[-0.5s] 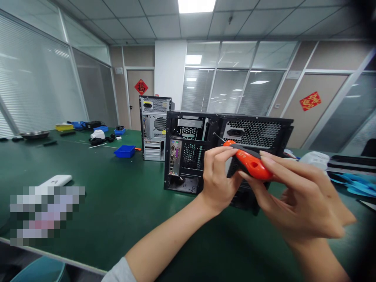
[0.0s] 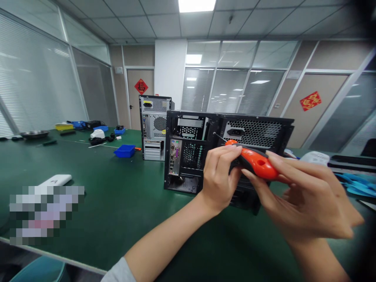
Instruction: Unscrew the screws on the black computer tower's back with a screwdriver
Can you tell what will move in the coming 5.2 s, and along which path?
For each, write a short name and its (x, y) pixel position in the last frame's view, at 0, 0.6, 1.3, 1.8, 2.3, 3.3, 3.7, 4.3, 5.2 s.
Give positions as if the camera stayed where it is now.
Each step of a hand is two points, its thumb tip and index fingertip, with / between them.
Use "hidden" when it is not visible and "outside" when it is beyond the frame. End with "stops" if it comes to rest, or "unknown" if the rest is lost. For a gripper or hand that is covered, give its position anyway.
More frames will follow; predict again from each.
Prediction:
orange and black screwdriver: (248, 157) (250, 158) (252, 159) (253, 159) (253, 160) (255, 161) (258, 161) (261, 160) (285, 164)
left hand: (241, 163)/(244, 151) (239, 164)/(247, 149) (237, 162)/(249, 150) (238, 162)/(251, 148) (241, 163)/(251, 149) (241, 161)/(252, 151) (241, 161)/(254, 150) (247, 163)/(262, 148) (266, 173)/(270, 155)
right hand: (249, 172)/(277, 155) (245, 174)/(265, 157) (245, 169)/(263, 160) (245, 166)/(256, 168) (246, 166)/(258, 167) (243, 166)/(258, 173) (251, 169)/(268, 166) (251, 169)/(296, 156) (268, 175)/(307, 152)

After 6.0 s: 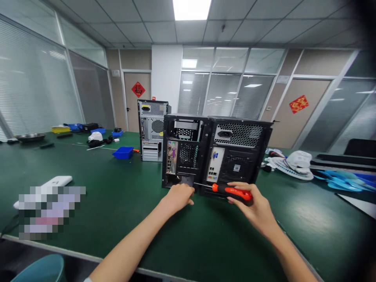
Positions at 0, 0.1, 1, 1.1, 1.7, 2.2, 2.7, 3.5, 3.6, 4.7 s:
orange and black screwdriver: (229, 192) (226, 192) (230, 193) (231, 193) (233, 193) (233, 194) (232, 194) (229, 204) (226, 206) (206, 217)
left hand: (191, 204)/(192, 197) (184, 207)/(186, 200) (184, 188)/(185, 189) (185, 184)/(186, 186) (186, 177)/(185, 178) (187, 178)/(185, 178) (187, 177)/(184, 179) (189, 181)/(186, 181) (189, 181)/(186, 182) (193, 191)/(193, 182)
right hand: (230, 196)/(236, 190) (229, 197)/(234, 191) (236, 199)/(245, 192) (237, 199)/(246, 191) (239, 201)/(251, 194) (239, 202)/(253, 197) (237, 203)/(252, 198) (232, 214)/(246, 206) (230, 218)/(240, 211) (209, 227)/(204, 226)

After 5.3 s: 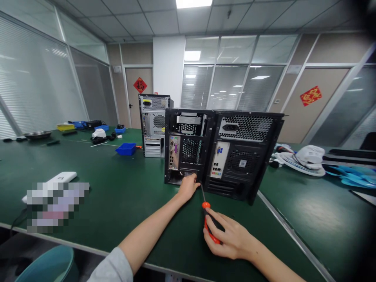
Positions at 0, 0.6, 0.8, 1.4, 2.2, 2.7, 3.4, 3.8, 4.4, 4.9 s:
orange and black screwdriver: (208, 214) (208, 213) (207, 212) (207, 212) (207, 212) (206, 211) (202, 211) (199, 207) (198, 210) (202, 210)
right hand: (208, 230)/(204, 232) (207, 230)/(203, 231) (207, 230)/(203, 230) (207, 230)/(203, 230) (207, 229)/(203, 229) (206, 229)/(202, 229) (205, 232)/(197, 229) (202, 226)/(194, 223) (199, 230)/(191, 227) (202, 229)/(197, 227)

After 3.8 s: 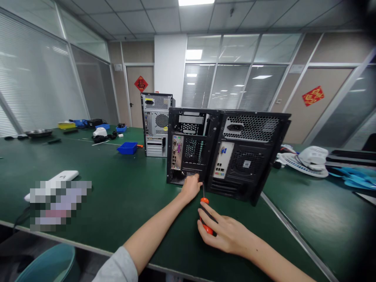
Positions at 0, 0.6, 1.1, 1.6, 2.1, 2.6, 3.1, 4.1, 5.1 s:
left hand: (201, 183)/(200, 182) (201, 184)/(201, 182) (201, 184)/(201, 183) (201, 184)/(201, 181) (202, 189)/(203, 190) (207, 198)/(213, 204) (210, 205)/(213, 205) (212, 202)/(211, 205) (216, 205)/(211, 207)
right hand: (208, 227)/(199, 225) (204, 232)/(196, 229) (207, 231)/(202, 229) (205, 228)/(203, 226) (203, 224)/(205, 228) (205, 224)/(209, 229) (205, 226)/(206, 226) (211, 248)/(198, 239) (209, 248)/(197, 238)

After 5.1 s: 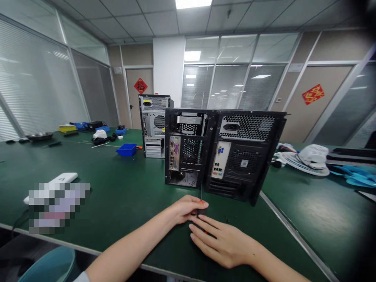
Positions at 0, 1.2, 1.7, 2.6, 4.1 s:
orange and black screwdriver: (200, 212) (200, 214) (203, 215) stops
right hand: (204, 249)/(192, 238) (208, 244)/(200, 239) (205, 239)/(206, 241) (208, 239)/(214, 244) (208, 250)/(208, 238)

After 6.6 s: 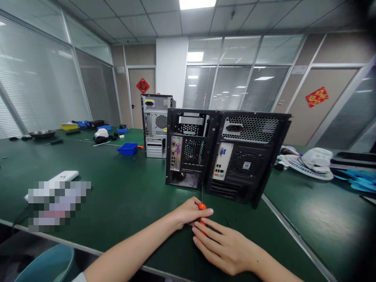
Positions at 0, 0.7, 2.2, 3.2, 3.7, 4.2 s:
left hand: (217, 211)/(203, 207) (209, 196)/(205, 209) (207, 200)/(212, 212) (207, 208)/(213, 212) (207, 210)/(213, 211) (210, 210)/(212, 211)
right hand: (208, 253)/(195, 242) (209, 251)/(197, 241) (204, 243)/(213, 249) (204, 243)/(213, 249) (205, 244)/(215, 248) (202, 243)/(207, 238)

